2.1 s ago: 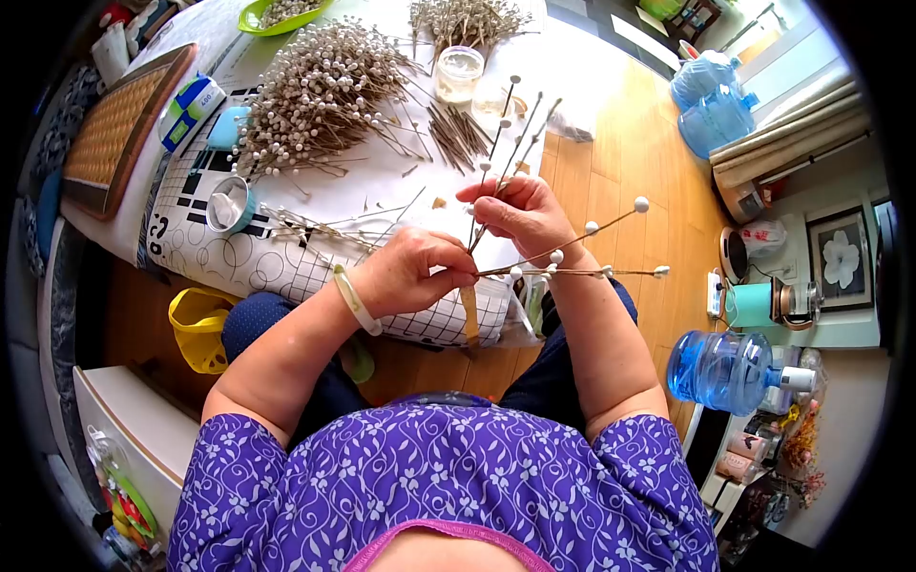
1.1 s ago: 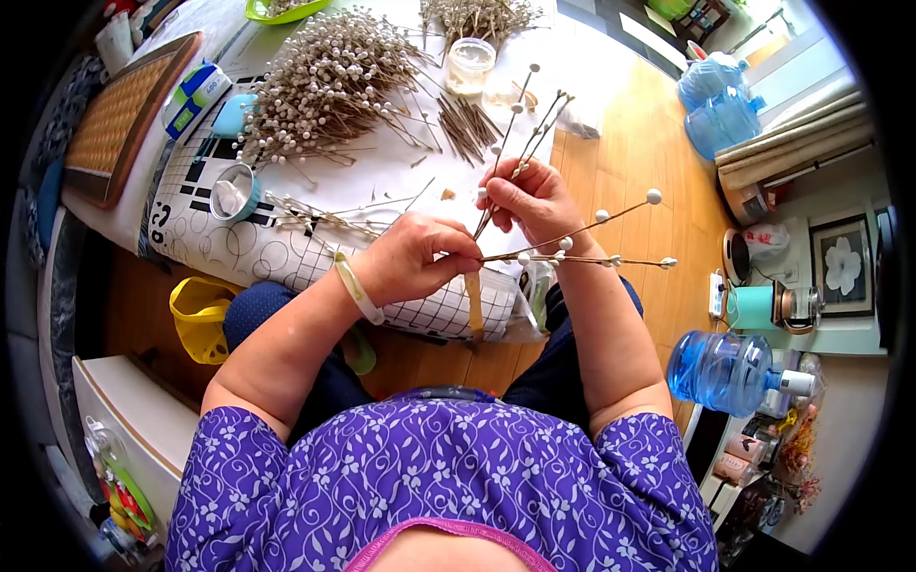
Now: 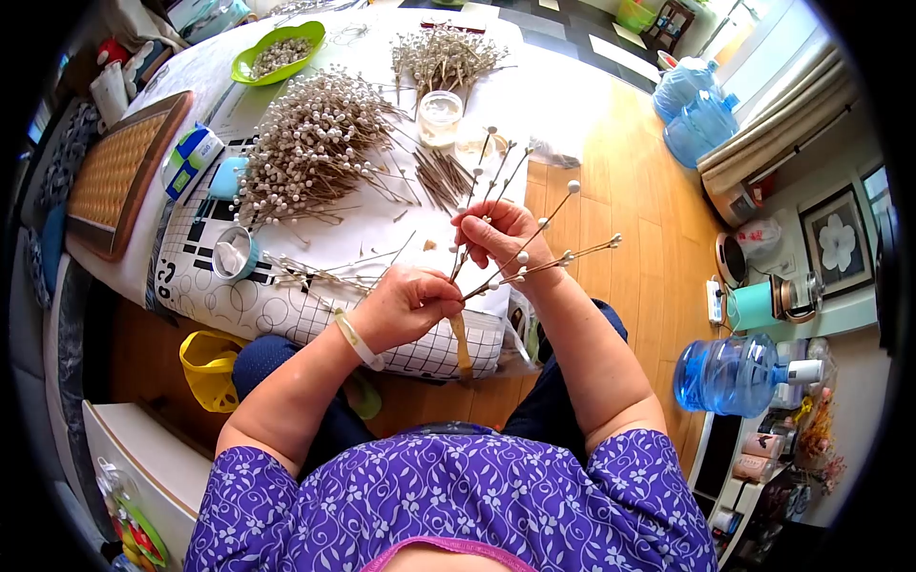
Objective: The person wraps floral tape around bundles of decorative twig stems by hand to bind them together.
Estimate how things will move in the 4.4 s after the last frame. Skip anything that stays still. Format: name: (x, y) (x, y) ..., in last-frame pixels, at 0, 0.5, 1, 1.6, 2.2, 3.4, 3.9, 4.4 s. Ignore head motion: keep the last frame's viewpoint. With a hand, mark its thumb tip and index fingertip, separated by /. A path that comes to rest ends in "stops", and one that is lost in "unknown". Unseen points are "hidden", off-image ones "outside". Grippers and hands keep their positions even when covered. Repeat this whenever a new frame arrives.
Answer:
bundle of twig stems with white buds: (510, 233) (509, 235) (507, 239) (498, 240) (472, 210) (480, 202) (473, 203) (468, 201)
strip of tan floral tape: (461, 340) (460, 340) (460, 341) (454, 344) (446, 332) stops
left hand: (455, 308)/(455, 305) (455, 313)/(458, 309) (455, 312)/(454, 310) (451, 312)/(451, 312) (435, 262)/(441, 267) (438, 263)/(443, 264) (429, 270)/(434, 267) (427, 265)/(433, 266)
right hand: (467, 219)/(462, 222) (472, 212)/(460, 224) (469, 223)/(459, 222) (460, 242)/(460, 240) (471, 231)/(469, 230) (451, 233)/(445, 236) (449, 227)/(442, 228) (449, 221)/(435, 221)

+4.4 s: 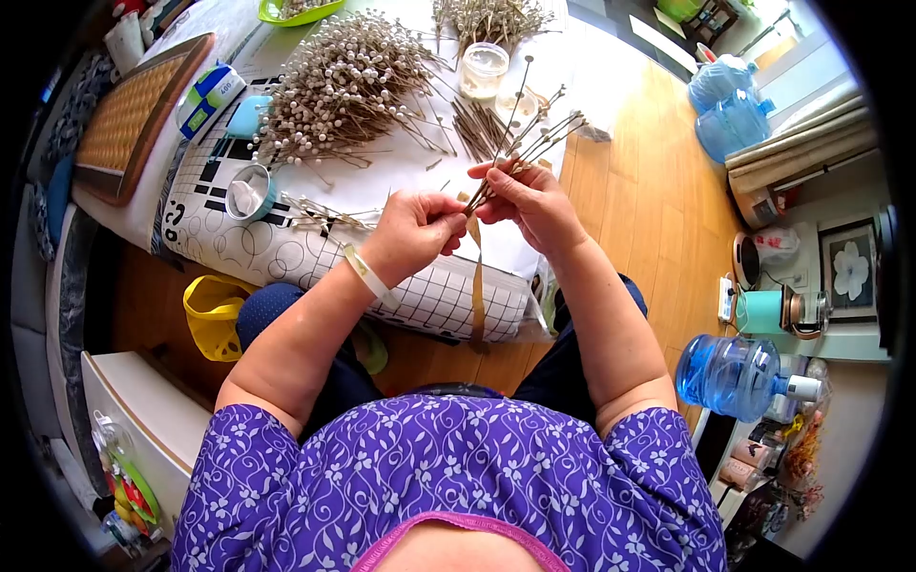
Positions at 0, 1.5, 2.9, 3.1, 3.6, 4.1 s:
bundle of twig stems with white buds: (515, 154) (439, 71) (407, 78) (417, 84) (415, 88) hidden
strip of tan floral tape: (478, 283) (435, 241) (421, 239) (422, 243) (427, 241) hidden
left hand: (464, 216)/(470, 218) (400, 159)/(405, 160) (392, 147)/(401, 146) (399, 151)/(408, 151) (403, 150)/(411, 150) unknown
right hand: (494, 172)/(477, 171) (512, 97)/(509, 102) (525, 101)/(517, 97) (475, 149)/(469, 148) (464, 154)/(457, 152) (467, 159)/(462, 155)

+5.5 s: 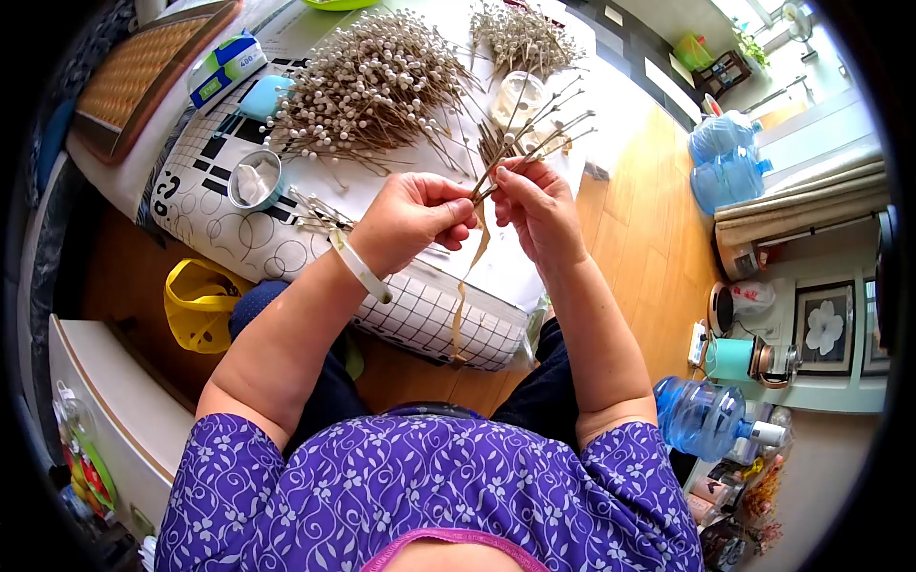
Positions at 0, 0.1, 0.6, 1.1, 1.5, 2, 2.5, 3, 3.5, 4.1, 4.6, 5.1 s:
bundle of twig stems with white buds: (524, 143) (526, 147) (531, 156) (542, 163) (547, 162) (531, 159) (533, 145) (543, 156) (545, 158) (541, 158) (539, 161) (531, 156)
left hand: (469, 203)/(477, 204) (471, 206)/(479, 205) (468, 213)/(477, 211) (465, 204)/(476, 203) (468, 212)/(477, 206) (460, 196)/(462, 196) (455, 186)/(464, 178) (460, 190)/(469, 188) (455, 200)/(473, 186) (471, 200)/(474, 213) (477, 212)/(474, 222) (474, 209)/(470, 215)
right hand: (506, 170)/(495, 166) (508, 171)/(495, 165) (499, 178)/(487, 175) (504, 176)/(499, 176) (503, 176)/(500, 174) (499, 186)/(492, 173) (476, 197)/(470, 193) (488, 205)/(473, 185) (491, 191)/(478, 194) (490, 202)/(484, 213) stops

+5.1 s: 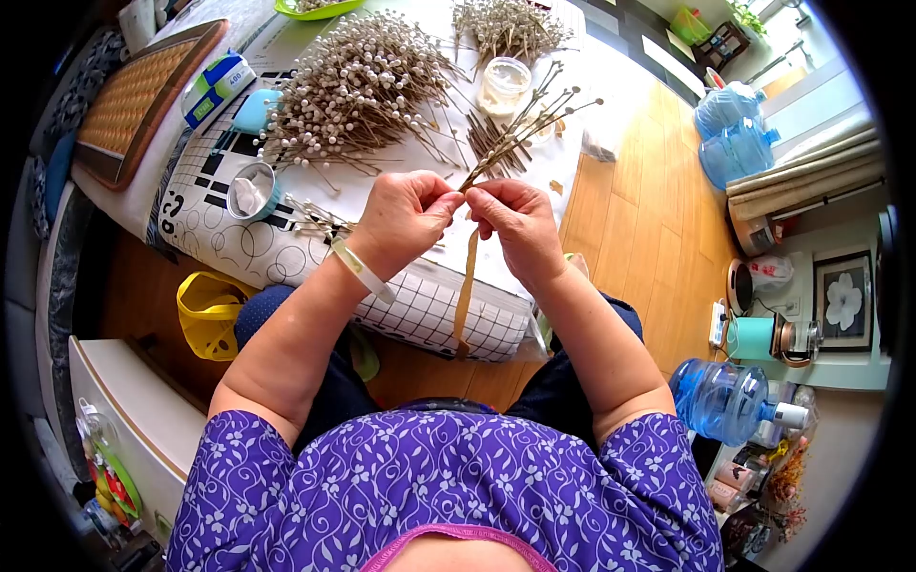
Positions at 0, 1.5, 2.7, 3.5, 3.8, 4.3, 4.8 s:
bundle of twig stems with white buds: (512, 140) (506, 138) (455, 133) (565, 178) (599, 223) (558, 231) (516, 190)
strip of tan floral tape: (468, 277) (479, 278) (502, 267) (530, 333) (561, 384) (544, 392) (529, 357)
left hand: (459, 200)/(457, 206) (471, 212)/(472, 222) (458, 198)/(462, 198) (508, 270)/(502, 274) (529, 312)/(520, 309) (537, 335)/(530, 327) (517, 296)/(511, 291)
right hand: (475, 192)/(467, 199) (480, 194)/(476, 198) (488, 234)/(492, 237) (574, 347)/(576, 311) (528, 337)/(523, 311) (523, 346)/(518, 332) (500, 310)/(502, 298)

